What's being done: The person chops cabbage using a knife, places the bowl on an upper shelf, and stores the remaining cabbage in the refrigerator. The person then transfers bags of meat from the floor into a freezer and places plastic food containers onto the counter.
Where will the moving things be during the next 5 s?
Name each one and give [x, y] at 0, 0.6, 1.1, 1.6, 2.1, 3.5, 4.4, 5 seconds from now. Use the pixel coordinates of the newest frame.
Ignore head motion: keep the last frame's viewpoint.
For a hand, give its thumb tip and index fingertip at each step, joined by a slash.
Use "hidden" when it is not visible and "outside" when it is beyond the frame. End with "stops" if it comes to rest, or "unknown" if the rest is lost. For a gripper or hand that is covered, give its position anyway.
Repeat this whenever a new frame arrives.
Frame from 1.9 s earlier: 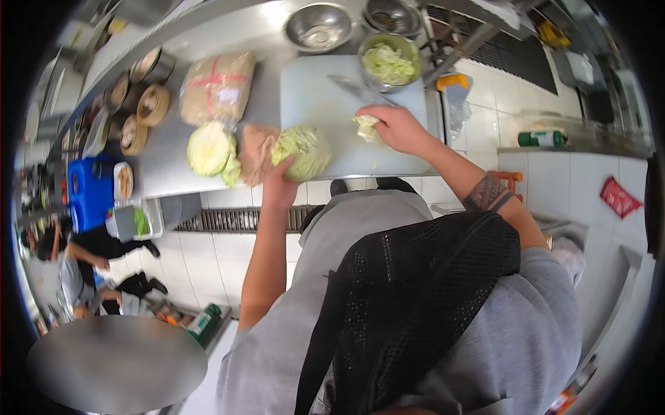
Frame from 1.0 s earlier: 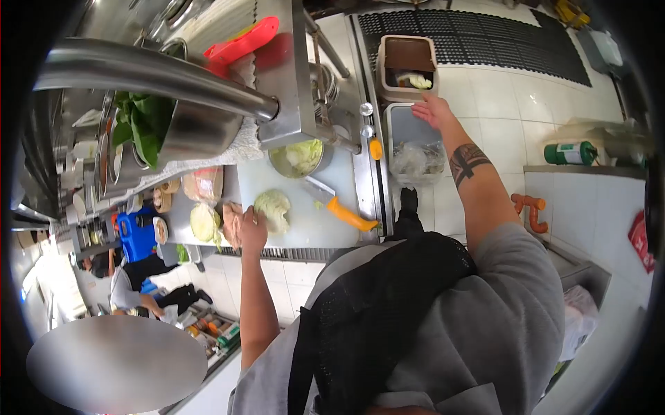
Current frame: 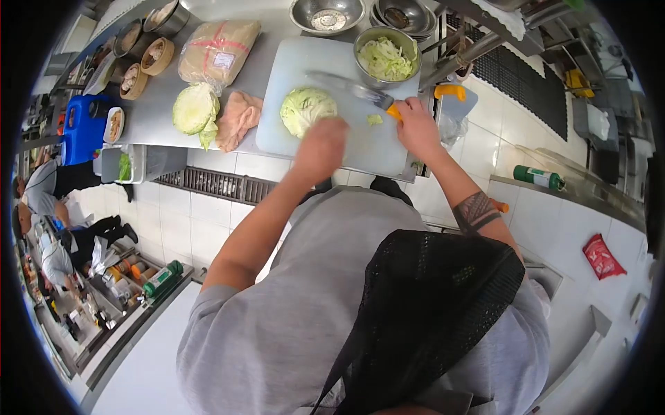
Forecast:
yellow-handled chef's knife: [374, 98] [378, 102] [378, 102] [378, 102] [369, 97] [363, 123] [358, 120] [363, 125]
cabbage half for shredding: [308, 111] [308, 111] [308, 111] [308, 111] [315, 112] [330, 121] stops
small cabbage leaf scrap: [374, 120] [371, 142] hidden hidden hidden hidden hidden hidden
left hand: [342, 146]/[347, 126] [368, 150]/[368, 136] [444, 154]/[445, 138] [392, 144]/[388, 134] [329, 124]/[301, 97] [334, 125]/[336, 100] [331, 125]/[328, 103] [325, 131]/[326, 104]
right hand: [401, 125]/[396, 108] [378, 152]/[378, 146] [467, 164]/[464, 161] [475, 81]/[474, 82] [401, 121]/[401, 99] [389, 153]/[392, 149] [392, 152]/[392, 146] [396, 154]/[397, 148]

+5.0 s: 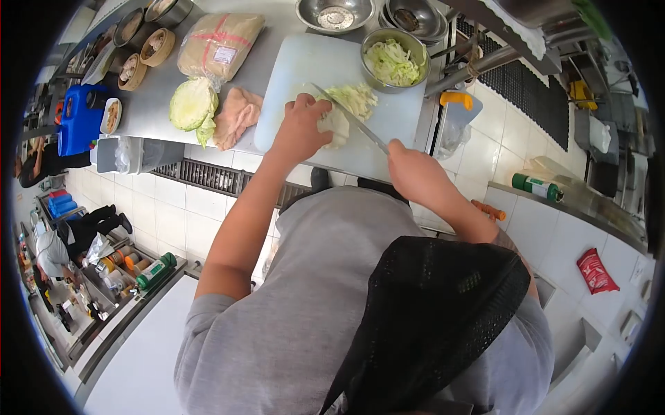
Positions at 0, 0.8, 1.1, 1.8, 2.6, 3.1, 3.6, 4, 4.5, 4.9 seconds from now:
yellow-handled chef's knife: [366, 130] [346, 122] [351, 131] [351, 137] [336, 131] [334, 135] [335, 140] [339, 143] [332, 141] [317, 130]
cabbage half for shredding: [330, 122] [329, 123] [328, 124] [323, 126] [319, 127] [319, 129] [317, 134] [316, 135] [315, 136] [305, 138]
left hand: [327, 135]/[329, 107] [327, 135]/[328, 110] [325, 136]/[325, 112] [319, 139]/[321, 112] [316, 139]/[317, 117] [315, 140]/[314, 120] [313, 143]/[311, 123] [311, 143]/[310, 124] [308, 142]/[307, 127] [305, 144]/[303, 130]
right hand: [399, 163]/[400, 158] [369, 148]/[373, 145] [384, 161]/[386, 157] [380, 165]/[389, 163] [362, 158]/[364, 152] [360, 163]/[362, 156] [360, 168]/[364, 164] [372, 172]/[375, 166] [359, 164]/[372, 164] [343, 153]/[348, 149]

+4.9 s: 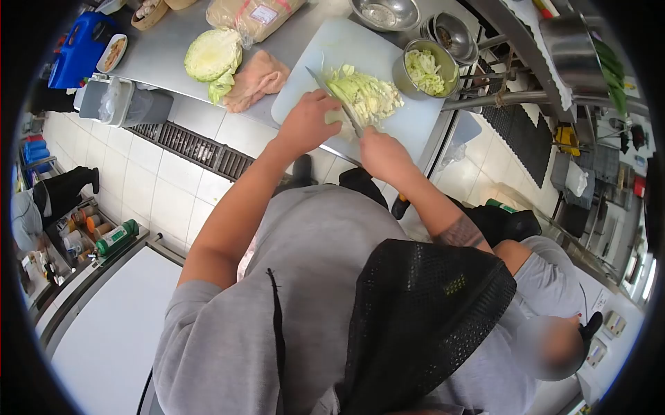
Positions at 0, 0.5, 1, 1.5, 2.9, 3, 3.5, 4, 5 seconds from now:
yellow-handled chef's knife: [348, 114] [343, 117] [362, 111] [357, 117] [345, 119] [345, 114] [344, 120] [342, 120] [428, 161]
cabbage half for shredding: [337, 118] [336, 121] [345, 116] [344, 121] [344, 121] [342, 122] [342, 120] [339, 119] [373, 96]
left hand: [336, 124]/[336, 110] [338, 125]/[337, 112] [342, 124]/[347, 112] [337, 125]/[339, 115] [333, 126]/[338, 117] [332, 126]/[337, 117] [327, 122]/[332, 115] [322, 120]/[326, 113] [355, 122]/[343, 84]
right hand: [367, 143]/[371, 140] [356, 146]/[362, 145] [381, 140]/[386, 137] [375, 161]/[378, 153] [360, 164]/[362, 156] [362, 157]/[364, 148] [360, 162]/[363, 154] [358, 156]/[360, 153] [429, 196]/[434, 198]

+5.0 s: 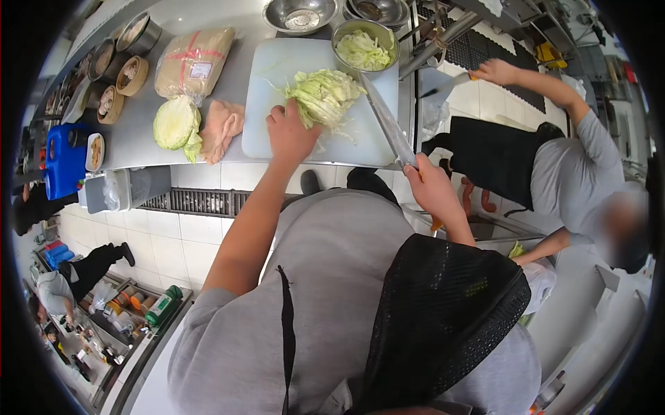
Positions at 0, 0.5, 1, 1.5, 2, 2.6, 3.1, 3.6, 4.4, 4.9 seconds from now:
yellow-handled chef's knife: [395, 135] [404, 138] [409, 141] [406, 148] [414, 142] [414, 142] [411, 143] [418, 153] [415, 93] [416, 86]
cabbage half for shredding: [322, 98] [327, 96] [327, 96] [340, 99] [329, 97] [278, 76] [387, 28] [378, 50] [367, 56] [360, 57]
steel bowl of shredded cabbage: [365, 48] [365, 48] [365, 48] [365, 48] [365, 48] [365, 48] [365, 48] [365, 48] [353, 63] [352, 64]
left hand: [317, 128]/[290, 100] [285, 104]/[268, 86] [367, 51]/[355, 17] [317, 118]/[340, 77] [322, 117]/[323, 85] [290, 66]/[276, 52] [398, 25]/outside [382, 56]/[376, 22] [371, 70]/[365, 39] [366, 62]/[354, 34]
right hand: [409, 168]/[417, 168] [414, 171]/[420, 172] [421, 175]/[426, 177] [417, 182]/[423, 185] [421, 177]/[427, 181] [421, 174]/[426, 178] [417, 178]/[423, 181] [425, 183]/[431, 188] [424, 122]/[422, 97] [431, 118]/[425, 97]

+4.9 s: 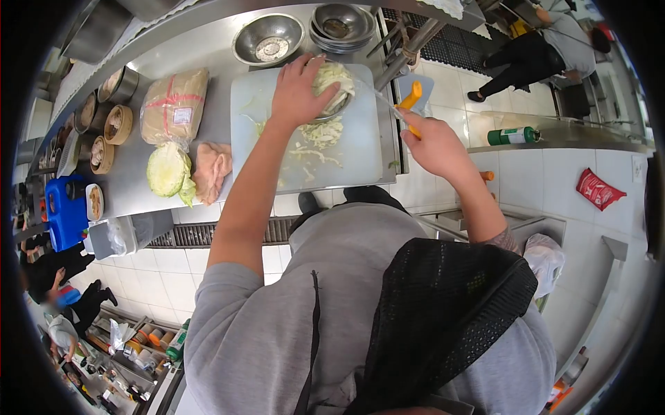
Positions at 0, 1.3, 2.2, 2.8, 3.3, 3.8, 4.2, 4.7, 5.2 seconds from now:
yellow-handled chef's knife: [390, 105] [405, 135] [367, 135] [378, 170] [338, 183] [317, 192] [341, 126] [399, 129] [419, 180]
cabbage half for shredding: [330, 85] [319, 93] [314, 85] [314, 85] [314, 85] [314, 85] hidden hidden hidden
steel bowl of shredded cabbage: [325, 90] [320, 92] [326, 73] stops
left hand: [337, 87]/[322, 60] [313, 84]/[310, 65] [298, 168]/[266, 127] [311, 167]/[308, 133] [334, 164]/[303, 126] [309, 142]/[298, 128] [335, 64]/[324, 46] [351, 72]/[334, 49] [347, 68]/[325, 38]
right hand: [409, 134]/[401, 113] [421, 178]/[423, 160] [385, 158]/[374, 140] [389, 193]/[387, 192] [341, 199]/[342, 205] [316, 199]/[320, 207] [340, 136]/[344, 144] [406, 152]/[407, 161] [432, 205]/[434, 208]

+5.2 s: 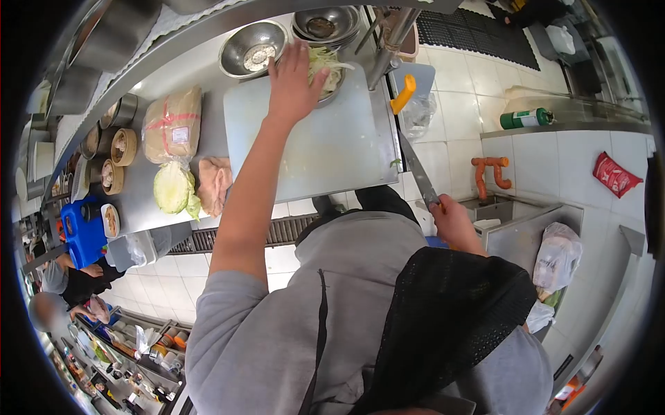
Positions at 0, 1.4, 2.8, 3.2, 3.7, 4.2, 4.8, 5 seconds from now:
yellow-handled chef's knife: [421, 178] [404, 115] [404, 115] [404, 115] [404, 115] [404, 115] hidden hidden
steel bowl of shredded cabbage: [317, 76] [317, 76] [317, 76] [317, 76] [317, 76] [304, 80] [225, 262] [221, 303]
pink cleaning cloth: [214, 185] [211, 172] [403, 157] [410, 189] [334, 144] [334, 144] [334, 144] hidden
left hand: [328, 71]/[302, 42] [210, 185]/[198, 169] [394, 166]/[409, 159] [404, 198]/[422, 188] [318, 117]/[308, 117] [296, 102]/[300, 107] [222, 302]/[227, 299] [227, 331]/[234, 329]
right hand: [434, 205]/[437, 207] [339, 160]/[331, 147] [386, 188]/[378, 189] [411, 185]/[402, 182] [426, 86]/[430, 83] [445, 158]/[444, 157] [228, 244]/[226, 233] [222, 290]/[211, 281]

